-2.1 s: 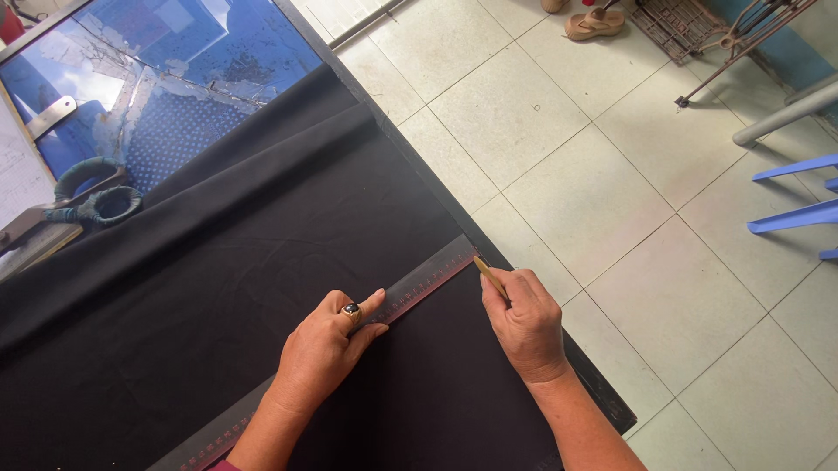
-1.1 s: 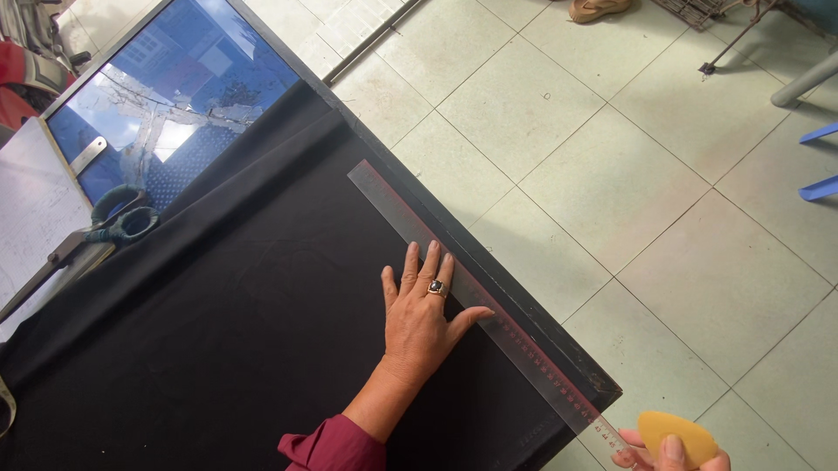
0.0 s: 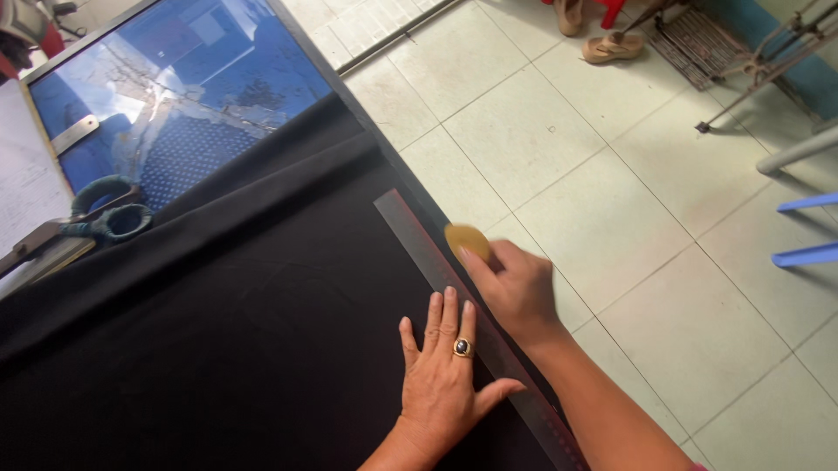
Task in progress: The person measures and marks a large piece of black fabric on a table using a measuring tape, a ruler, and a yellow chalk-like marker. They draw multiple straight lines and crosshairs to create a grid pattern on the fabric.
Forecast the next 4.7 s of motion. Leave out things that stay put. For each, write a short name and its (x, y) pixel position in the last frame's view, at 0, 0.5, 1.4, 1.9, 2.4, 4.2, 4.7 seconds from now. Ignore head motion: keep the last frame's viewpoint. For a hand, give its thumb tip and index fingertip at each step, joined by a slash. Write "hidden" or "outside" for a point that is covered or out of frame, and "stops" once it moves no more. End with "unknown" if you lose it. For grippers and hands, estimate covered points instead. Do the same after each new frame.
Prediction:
clear ruler with red edge: (482, 332) (468, 301) (501, 356) (516, 343) (274, 468) (177, 446) (177, 446)
yellow tailor's chalk: (469, 243) (406, 178) (578, 421) (483, 428) (375, 436) (211, 444) (211, 444)
left hand: (524, 383)/(465, 303) (523, 373)/(466, 297) (520, 379)/(462, 299) (533, 405)/(484, 318) outside outside outside
right hand: (466, 251)/(490, 276) (407, 184)/(428, 201) (577, 424)/(621, 441) unknown

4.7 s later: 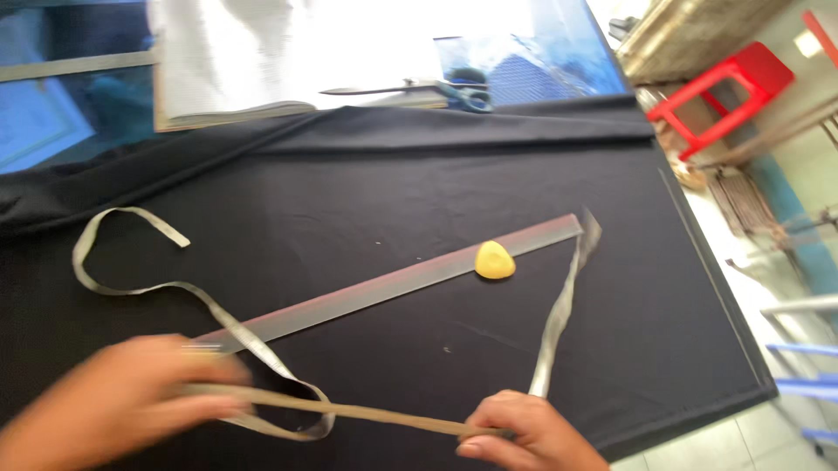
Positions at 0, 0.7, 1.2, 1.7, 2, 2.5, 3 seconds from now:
pale measuring tape: (268, 398) (407, 410) (494, 398) (603, 387) (593, 392) stops
left hand: (236, 411)/(241, 397) (547, 462)/(544, 408) (615, 383)/(603, 385) (626, 390)/(620, 394) (621, 393)/(614, 398) (626, 390)/(618, 398) (632, 388)/(624, 397)
right hand: (463, 446)/(468, 442) (557, 439)/(549, 443) (765, 369)/(768, 376) (760, 364)/(765, 355) (716, 362)/(750, 358) (724, 367)/(745, 357) (726, 367)/(748, 356)

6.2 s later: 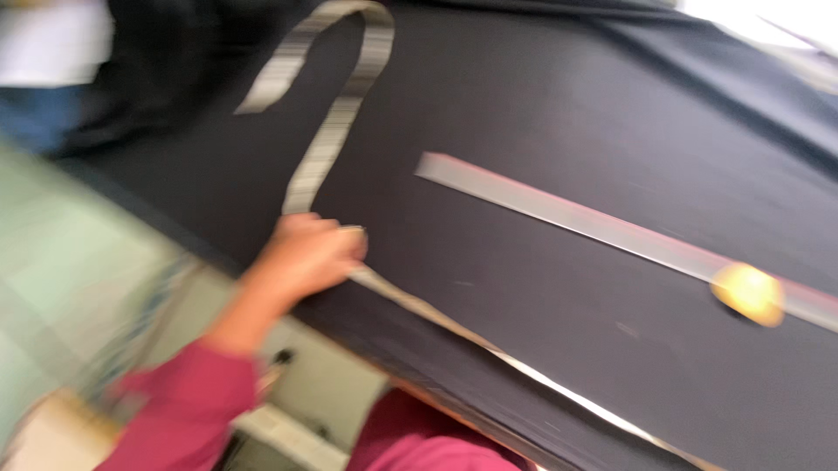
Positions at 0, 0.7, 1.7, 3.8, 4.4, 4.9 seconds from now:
pale measuring tape: (406, 301) (714, 442) (595, 409) (389, 271) (383, 273) (336, 247)
left hand: (357, 265)/(352, 257) (736, 444)/(722, 441) (714, 441)/(715, 444) (320, 235)/(309, 231) (321, 241)/(308, 237) (259, 205)/(248, 198)

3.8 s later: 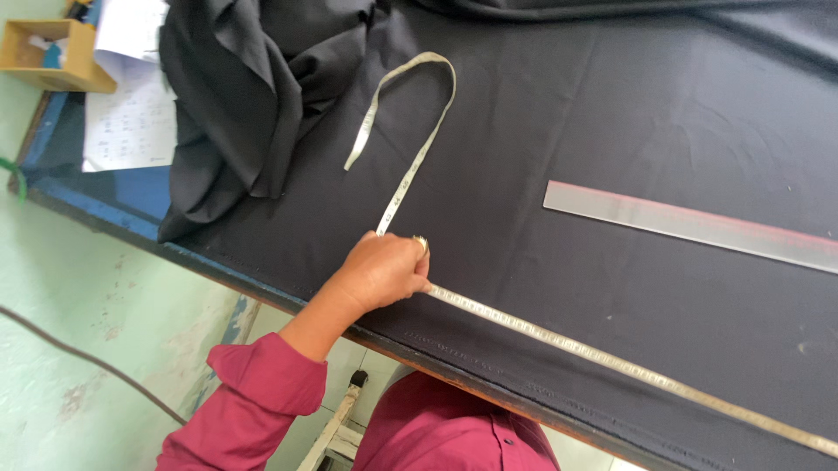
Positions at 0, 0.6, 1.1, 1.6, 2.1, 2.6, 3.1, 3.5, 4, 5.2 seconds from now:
yellow tailor's chalk: hidden hidden hidden hidden hidden outside (755, 281) (421, 317) (411, 299) (388, 292)
pale measuring tape: (504, 319) (494, 321) (442, 297) (434, 293) (443, 296) (450, 298) (457, 300) (412, 291) (431, 298) (404, 290)
left hand: (425, 286)/(413, 283) (422, 291)/(410, 288) (353, 258)/(341, 252) (336, 264)/(330, 278) (394, 333)/(388, 281) unknown

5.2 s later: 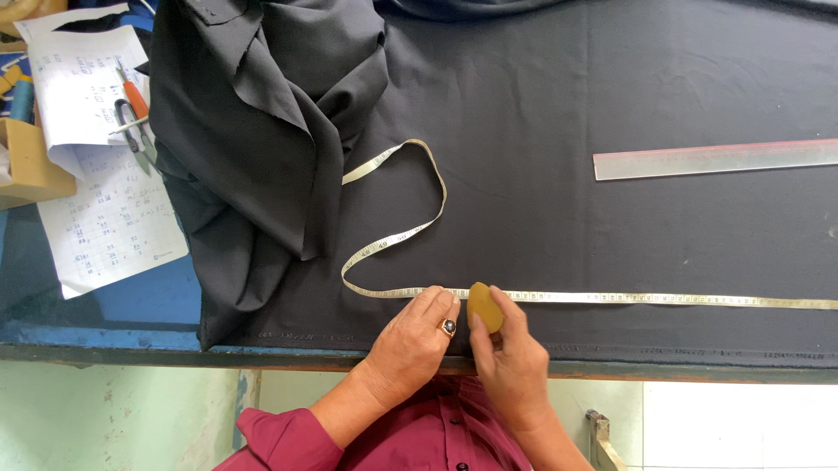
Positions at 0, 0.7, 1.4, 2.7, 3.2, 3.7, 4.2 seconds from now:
yellow tailor's chalk: (484, 307) (514, 302) (494, 298) (725, 317) outside outside outside
pale measuring tape: (524, 297) (540, 292) (535, 292) (656, 296) outside outside (773, 132)
left hand: (447, 309)/(455, 305) (447, 307)/(459, 295) (450, 308)/(460, 293) (540, 295)/(527, 305) outside outside outside
right hand: (480, 323)/(497, 294) (509, 313)/(529, 285) (490, 308)/(504, 282) (734, 324)/(736, 305) outside outside outside/(831, 280)

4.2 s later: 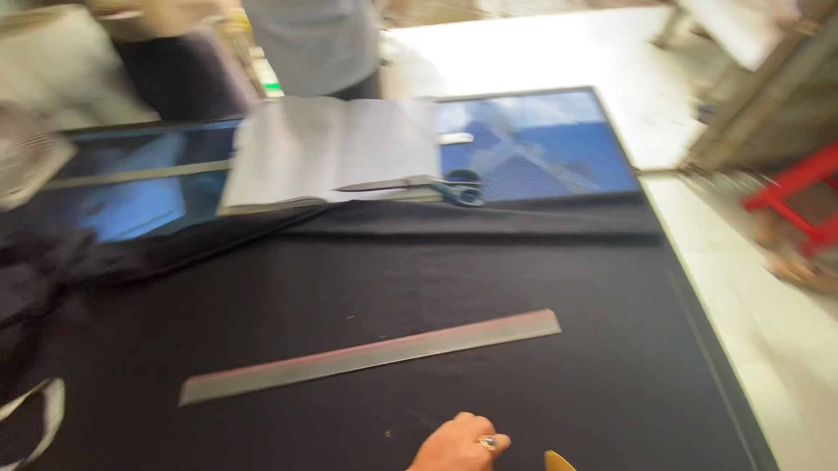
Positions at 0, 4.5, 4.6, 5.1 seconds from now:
yellow tailor's chalk: (559, 462) hidden outside outside
pale measuring tape: (52, 408) (52, 408) (52, 408) outside
left hand: (496, 455)/(491, 455) outside outside outside
right hand: outside/(551, 452) outside outside outside

